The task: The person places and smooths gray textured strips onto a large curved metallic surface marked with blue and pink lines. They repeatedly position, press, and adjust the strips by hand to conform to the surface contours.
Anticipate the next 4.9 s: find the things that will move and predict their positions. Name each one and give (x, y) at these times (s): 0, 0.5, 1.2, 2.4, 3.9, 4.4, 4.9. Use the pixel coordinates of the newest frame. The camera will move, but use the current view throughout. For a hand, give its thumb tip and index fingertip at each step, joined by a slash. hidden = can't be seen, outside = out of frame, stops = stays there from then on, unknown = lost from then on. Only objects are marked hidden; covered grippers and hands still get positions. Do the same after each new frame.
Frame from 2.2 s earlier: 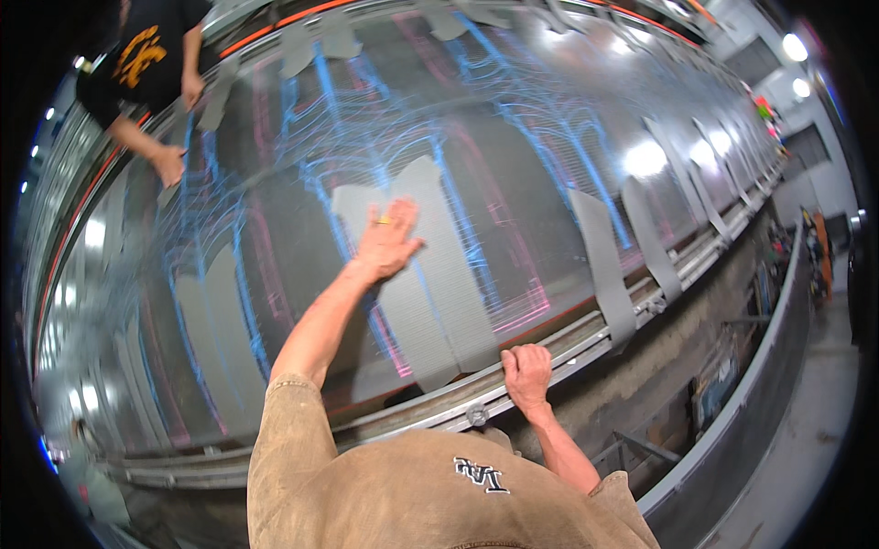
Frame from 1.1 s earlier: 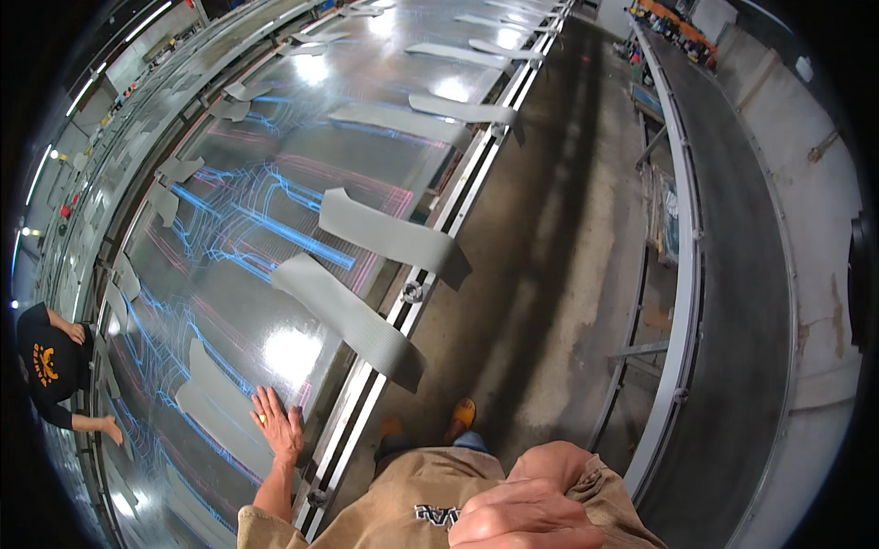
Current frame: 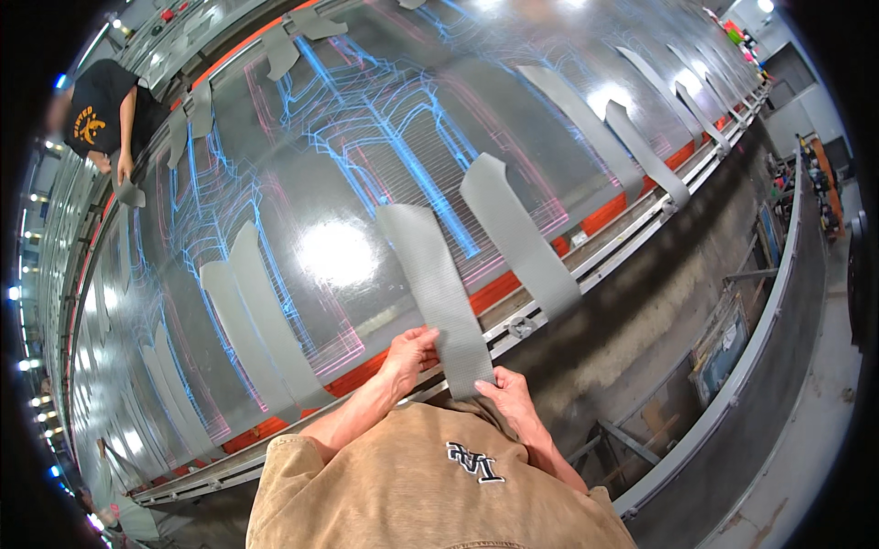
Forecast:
gray textured strip: (439, 292) (458, 317) (425, 247) (418, 231) (415, 235) (417, 229) (419, 228)
left hand: (434, 328)/(436, 331) (405, 238)/(411, 237) (351, 167)/(343, 169) (362, 159)/(359, 162) stops
right hand: (475, 383)/(476, 379) (522, 404)/(523, 392) (491, 309)/(492, 308) (485, 297)/(486, 302) (478, 297)/(490, 307) stops

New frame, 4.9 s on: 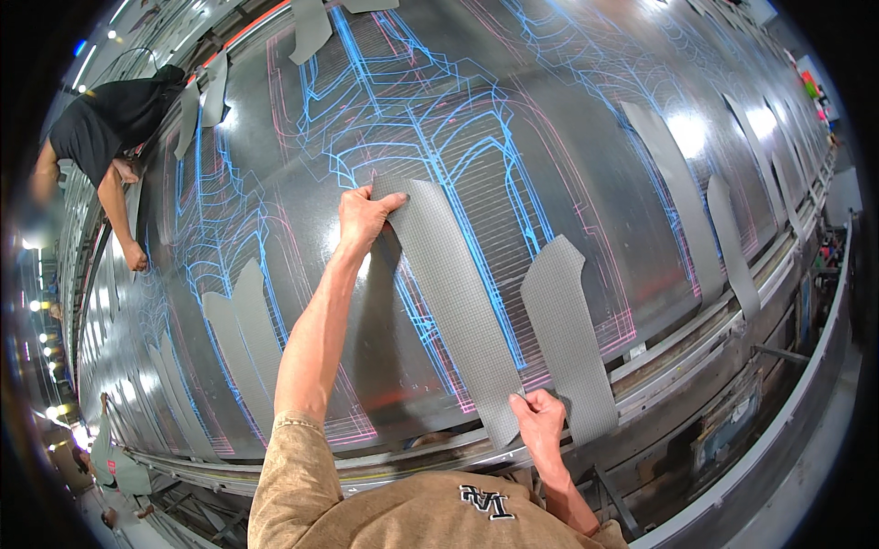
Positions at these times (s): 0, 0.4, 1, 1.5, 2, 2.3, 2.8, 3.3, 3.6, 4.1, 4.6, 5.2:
gray textured strip: (460, 299) (456, 302) (456, 305) (462, 311) (463, 313) (463, 313) (459, 304) (456, 304) (456, 307) (460, 398) (429, 352) (460, 313)
left hand: (402, 198)/(395, 199) (400, 197)/(392, 197) (398, 194)/(381, 153) (473, 285)/(458, 231) (458, 226)/(434, 176) (485, 304)/(464, 245) (478, 339)/(474, 304) (389, 190)/(369, 188) (396, 187)/(383, 196) (377, 427)/(363, 455) (286, 262)/(281, 251) (382, 190)/(380, 188)

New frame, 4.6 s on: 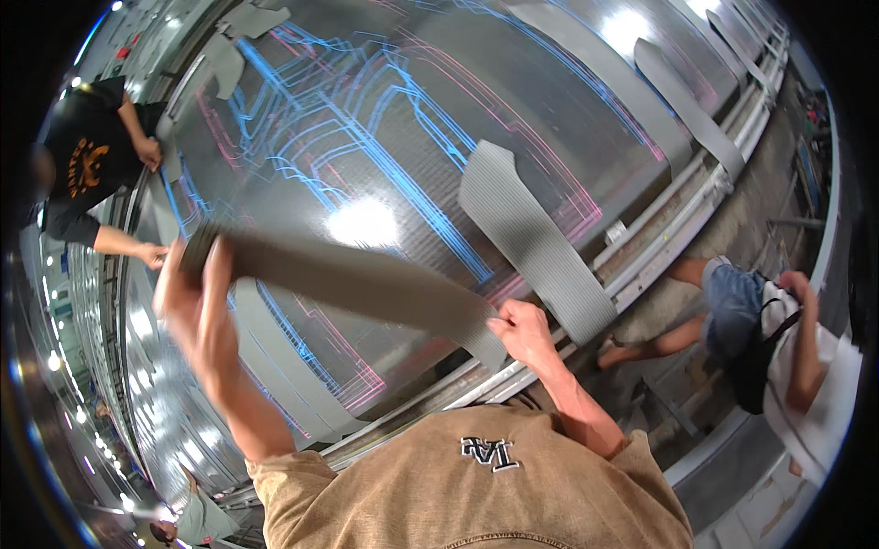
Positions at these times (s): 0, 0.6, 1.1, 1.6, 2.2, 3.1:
gray textured strip: (374, 285) (415, 250) (413, 243) stops
left hand: (215, 242)/(215, 239) (314, 172)/(313, 171) (316, 169)/(315, 173) (316, 165)/(315, 170) (324, 170)/(318, 172) (345, 151)/(342, 148)

